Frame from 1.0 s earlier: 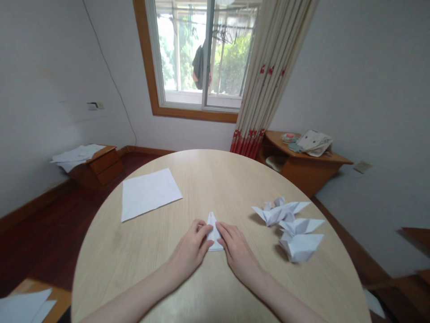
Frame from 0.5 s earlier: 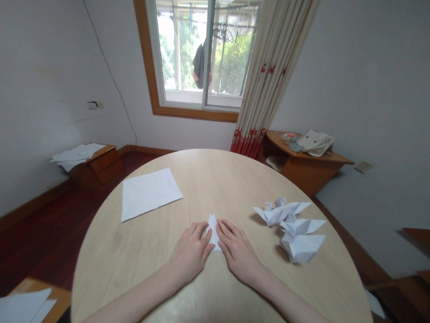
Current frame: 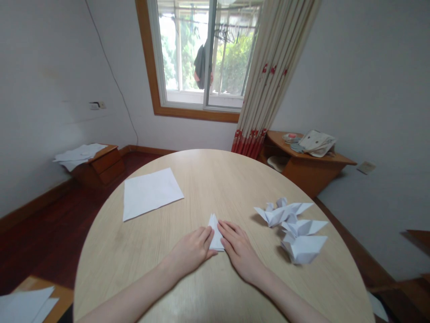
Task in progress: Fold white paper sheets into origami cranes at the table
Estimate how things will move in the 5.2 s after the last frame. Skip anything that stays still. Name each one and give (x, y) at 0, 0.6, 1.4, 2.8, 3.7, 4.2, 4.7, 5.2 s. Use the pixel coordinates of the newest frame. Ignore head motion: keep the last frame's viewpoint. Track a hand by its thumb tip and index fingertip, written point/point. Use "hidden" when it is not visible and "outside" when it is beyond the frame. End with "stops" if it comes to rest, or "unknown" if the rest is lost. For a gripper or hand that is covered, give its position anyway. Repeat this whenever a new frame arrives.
white origami crane: (215, 234) (218, 231) (219, 227) (224, 230) (225, 232) (225, 229) (224, 229) (225, 233)
left hand: (218, 252)/(214, 233) (219, 249)/(220, 231) (220, 241)/(216, 247) (217, 244)/(218, 250) (223, 247)/(224, 248) (223, 243)/(227, 240) (218, 241)/(222, 232) (215, 235)/(216, 228)
right hand: (222, 238)/(213, 226) (223, 233)/(225, 248) (228, 235)/(224, 242) (229, 240)/(225, 238) (218, 256)/(222, 238) (225, 243)/(221, 235) (225, 238)/(223, 240) (224, 240)/(222, 241)

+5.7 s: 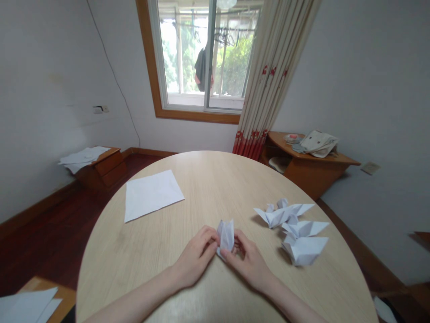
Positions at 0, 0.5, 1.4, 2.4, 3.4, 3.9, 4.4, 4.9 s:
white origami crane: (226, 237) (224, 245) (222, 254) (218, 244) (219, 235) (219, 230) (216, 232) (215, 238)
left hand: (218, 243)/(222, 250) (220, 243)/(220, 256) (220, 244)/(214, 259) (213, 238)/(206, 235) (209, 231)/(201, 235) (204, 227)/(196, 229) (205, 223)/(201, 229) (198, 231)/(208, 232)
right hand: (221, 248)/(222, 245) (216, 262)/(221, 252) (221, 255)/(225, 261) (230, 243)/(232, 265) (233, 232)/(233, 239) (235, 228)/(239, 238) (232, 231)/(237, 242) (229, 236)/(235, 250)

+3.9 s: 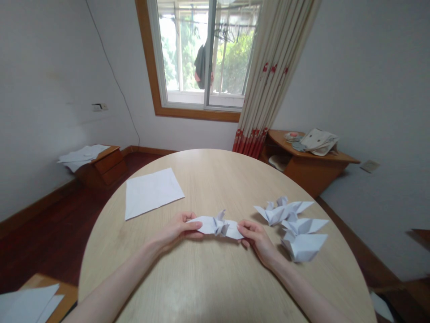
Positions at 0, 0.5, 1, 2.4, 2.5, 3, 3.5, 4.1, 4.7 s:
white origami crane: (219, 227) (217, 229) (215, 235) (218, 244) (218, 245) (216, 246) (216, 246) (219, 258) (225, 272)
left hand: (204, 224)/(196, 226) (205, 220)/(201, 227) (199, 229)/(208, 229) (219, 238)/(216, 240) (219, 238)/(215, 242) (213, 236)/(211, 244) (215, 233)/(212, 245) (219, 239)/(220, 247) (225, 255)/(221, 258)
right hand: (235, 225)/(239, 235) (232, 228)/(237, 239) (229, 233)/(235, 247) (223, 244)/(220, 245) (223, 245)/(219, 248) (220, 248)/(215, 250) (220, 247)/(217, 251) (235, 234)/(225, 239) (226, 244)/(228, 250)

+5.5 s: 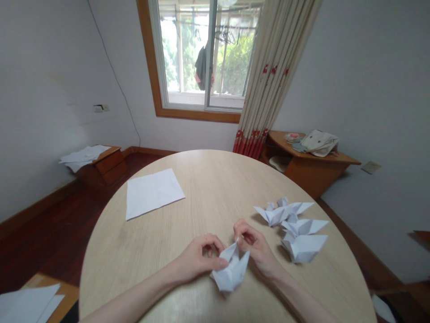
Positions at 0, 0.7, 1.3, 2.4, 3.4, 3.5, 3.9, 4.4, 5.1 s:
white origami crane: (230, 268) (220, 246) (222, 249) (220, 248) (218, 252) (218, 252) (222, 245) (221, 247) (224, 257)
left hand: (231, 265)/(223, 260) (218, 241)/(220, 243) (220, 247)/(223, 250) (222, 243)/(224, 237) (224, 245)/(227, 250) (224, 245)/(228, 248) (217, 238)/(217, 239) (217, 236)/(219, 240) (220, 240)/(224, 248)
right hand: (238, 238)/(239, 245) (238, 239)/(230, 236) (233, 242)/(229, 248) (240, 242)/(236, 249) (234, 242)/(229, 250) (234, 241)/(229, 247) (229, 242)/(228, 224) (220, 245)/(227, 250) (225, 247)/(227, 255)

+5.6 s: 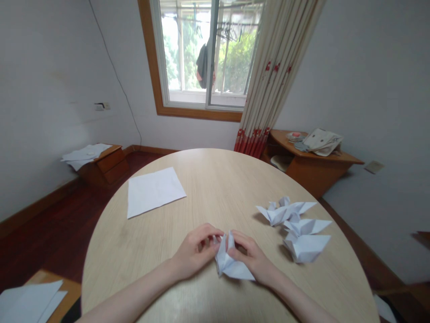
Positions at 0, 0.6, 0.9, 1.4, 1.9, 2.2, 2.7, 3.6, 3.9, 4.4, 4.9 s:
white origami crane: (227, 257) (227, 258) (227, 258) (228, 251) (228, 247) (227, 244) (226, 246) (225, 253) (225, 255) (225, 254) (227, 262)
left hand: (221, 245)/(225, 239) (216, 251)/(224, 249) (215, 248)/(223, 250) (215, 244)/(220, 249) (219, 244)/(221, 248) (220, 246)/(220, 243) (222, 242)/(221, 244) (219, 246)/(220, 256) (223, 245)/(222, 256) (217, 241)/(222, 248) (222, 247)/(226, 255)
right hand: (228, 248)/(229, 255) (226, 249)/(235, 259) (226, 248)/(235, 258) (229, 241)/(234, 252) (230, 239)/(235, 251) (231, 237)/(235, 248) (230, 239)/(232, 249) (229, 243)/(229, 250) (234, 239)/(233, 249) (238, 242)/(227, 241) (240, 231)/(235, 218)

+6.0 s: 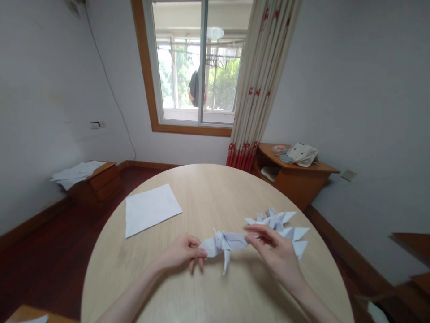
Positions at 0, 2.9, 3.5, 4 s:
white origami crane: (222, 244) (248, 210) stops
left hand: (209, 253)/(204, 262) (225, 203)/(222, 200) (190, 194)/(190, 195) (163, 221)/(163, 208)
right hand: (247, 235)/(246, 231) (250, 195)/(249, 193) (236, 200)/(232, 199) (198, 213)/(190, 206)

